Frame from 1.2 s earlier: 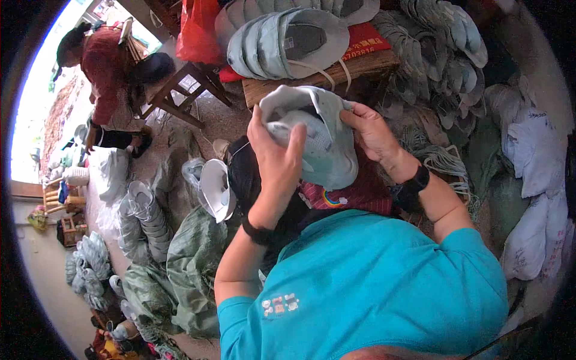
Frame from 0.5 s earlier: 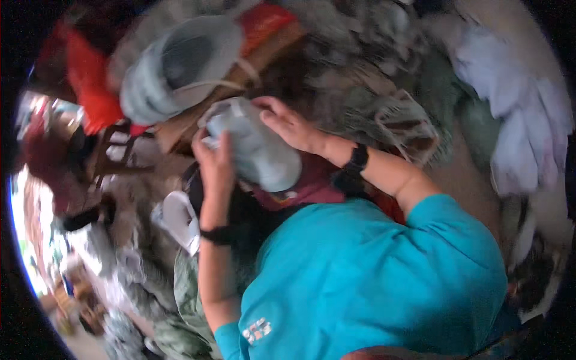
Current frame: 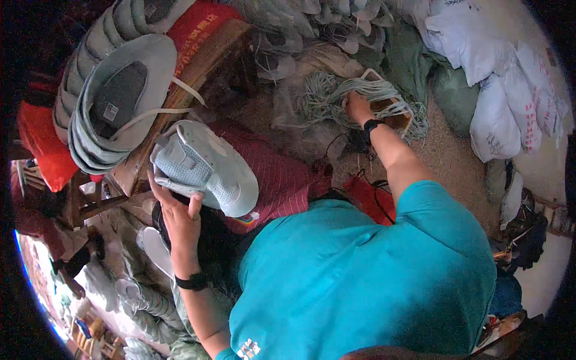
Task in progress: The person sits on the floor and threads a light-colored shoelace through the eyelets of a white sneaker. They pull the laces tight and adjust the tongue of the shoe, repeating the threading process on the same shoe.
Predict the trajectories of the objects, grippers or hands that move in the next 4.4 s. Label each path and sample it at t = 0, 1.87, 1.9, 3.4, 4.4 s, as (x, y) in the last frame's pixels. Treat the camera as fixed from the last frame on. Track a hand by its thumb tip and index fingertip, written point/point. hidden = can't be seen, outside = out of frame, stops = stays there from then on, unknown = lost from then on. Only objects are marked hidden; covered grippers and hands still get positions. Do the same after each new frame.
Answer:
pale blue-white sneaker upper: (205, 168) (191, 185) (191, 185) (200, 176) (203, 175)
light-colored shoelace: hidden (264, 187) (265, 183) (212, 178) (201, 195)
left hand: (201, 190)/(150, 172) (226, 212)/(235, 209) (231, 204)/(240, 200) (218, 192)/(207, 180) (153, 330)/(152, 327)
right hand: (350, 103)/(352, 97) (267, 68)/(260, 68) (238, 97)/(229, 99) (218, 175)/(213, 171) (259, 142)/(258, 137)

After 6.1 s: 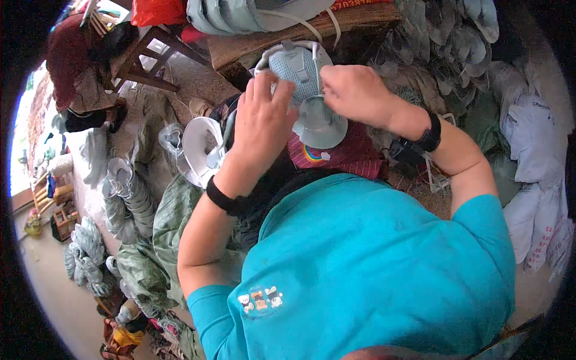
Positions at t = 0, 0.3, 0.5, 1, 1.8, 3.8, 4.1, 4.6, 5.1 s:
light-colored shoelace: (311, 98) (305, 101) (312, 99) (317, 97) (299, 97) (315, 55) (252, 26) (240, 57) (302, 94)
left hand: (294, 111)/(287, 98) (286, 115)/(286, 100) (289, 106)/(282, 102) (301, 71)/(304, 80) (283, 71)/(279, 65) (237, 66)/(283, 107) (203, 30)/(248, 52) (123, 57)/(156, 60) (102, 181)/(102, 180)
right hand: (328, 90)/(331, 86) (315, 87)/(308, 77) (335, 87)/(318, 77) (334, 93)/(326, 82) (291, 69)/(288, 70) (328, 111)/(326, 106) (278, 110)/(267, 91) (260, 58)/(250, 67) (473, 47)/(468, 40)

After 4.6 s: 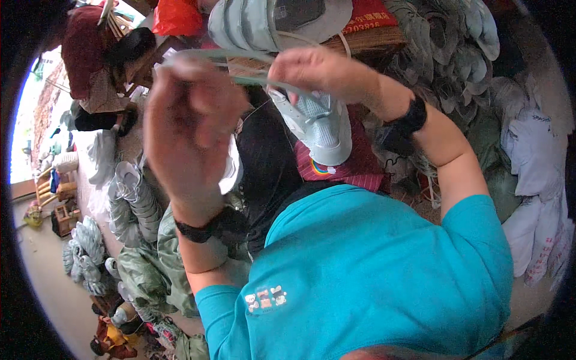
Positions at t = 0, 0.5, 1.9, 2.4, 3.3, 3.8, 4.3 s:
light-colored shoelace: (265, 81) (314, 113) (314, 106) (318, 115) (323, 112) (327, 115) (302, 116)
left hand: (162, 70)/(197, 79) (112, 183)/(112, 182) (305, 108)/(299, 104) (315, 122)/(312, 112) (316, 122)/(311, 113) (329, 118)/(321, 125) (188, 104)/(217, 85)
right hand: (281, 81)/(270, 87) (474, 65)/(470, 58) (334, 98)/(330, 95) (331, 96)/(329, 89) (338, 100)/(338, 95) (337, 107)/(341, 101) (340, 105)/(332, 93)

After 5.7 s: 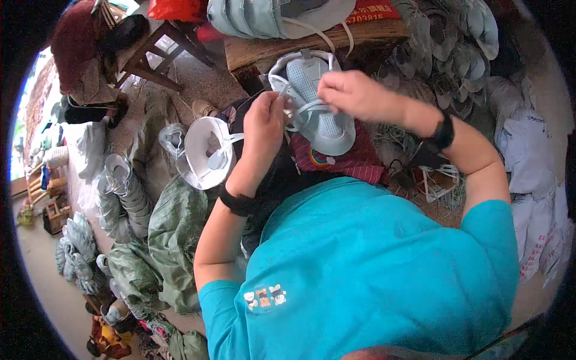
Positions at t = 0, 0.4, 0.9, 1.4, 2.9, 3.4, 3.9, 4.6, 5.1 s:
light-colored shoelace: (309, 108) (312, 117) (321, 111) (317, 112) (317, 91) (324, 81) (309, 94) (312, 96) (314, 101)
left hand: (281, 98)/(286, 100) (298, 115)/(295, 120) (298, 109)/(296, 111) (298, 108)/(289, 103) (293, 91)/(286, 91) (314, 67)/(312, 49) (169, 80)/(170, 87) (216, 90)/(227, 89) (284, 97)/(290, 102)
right hand: (321, 98)/(327, 100) (336, 109)/(339, 104) (343, 87)/(332, 92) (329, 73)/(321, 74) unknown

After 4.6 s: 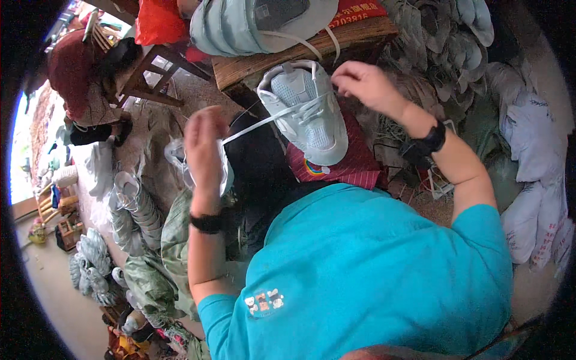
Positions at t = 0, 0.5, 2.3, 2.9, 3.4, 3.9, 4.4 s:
light-colored shoelace: (301, 108) (304, 112) (305, 111) (303, 110) (306, 106) (294, 115) (257, 108)
left hand: (207, 113)/(218, 109) (274, 112)/(281, 116) (269, 98)/(287, 106) (277, 106)/(274, 105) (295, 104)/(287, 100) (265, 107)/(270, 101) (293, 104)/(287, 101)
right hand: (336, 80)/(333, 81) (328, 92)/(330, 89) (311, 92)/(317, 81) (320, 85)/(315, 82) (305, 92)/(303, 84) (245, 89)/(247, 83) (59, 47)/(74, 32)

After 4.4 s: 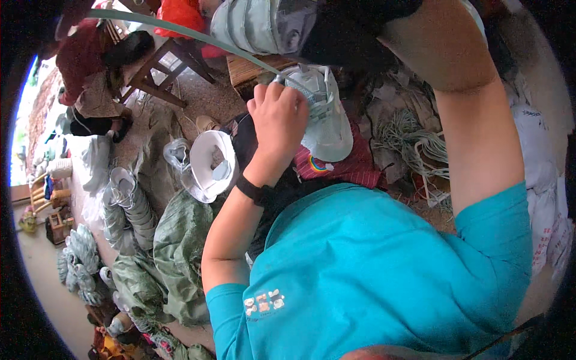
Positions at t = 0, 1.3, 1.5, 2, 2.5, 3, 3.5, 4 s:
light-colored shoelace: (292, 83) (323, 99) (322, 99) (320, 106) (318, 107) (313, 104) (310, 100) (315, 98)
left hand: (304, 103)/(299, 100) (299, 118)/(292, 115) (301, 110)/(294, 107) (302, 96)/(296, 87) (289, 99)/(286, 95) (271, 113)/(270, 109) (209, 124)/(211, 118) (134, 121)/(132, 110)
right hand: outside (445, 30)/(445, 27) (467, 33)/(470, 31) (337, 101)/(336, 93) (331, 94)/(327, 93) (330, 97)/(326, 88) (357, 79)/(356, 76) (432, 37)/(426, 34)

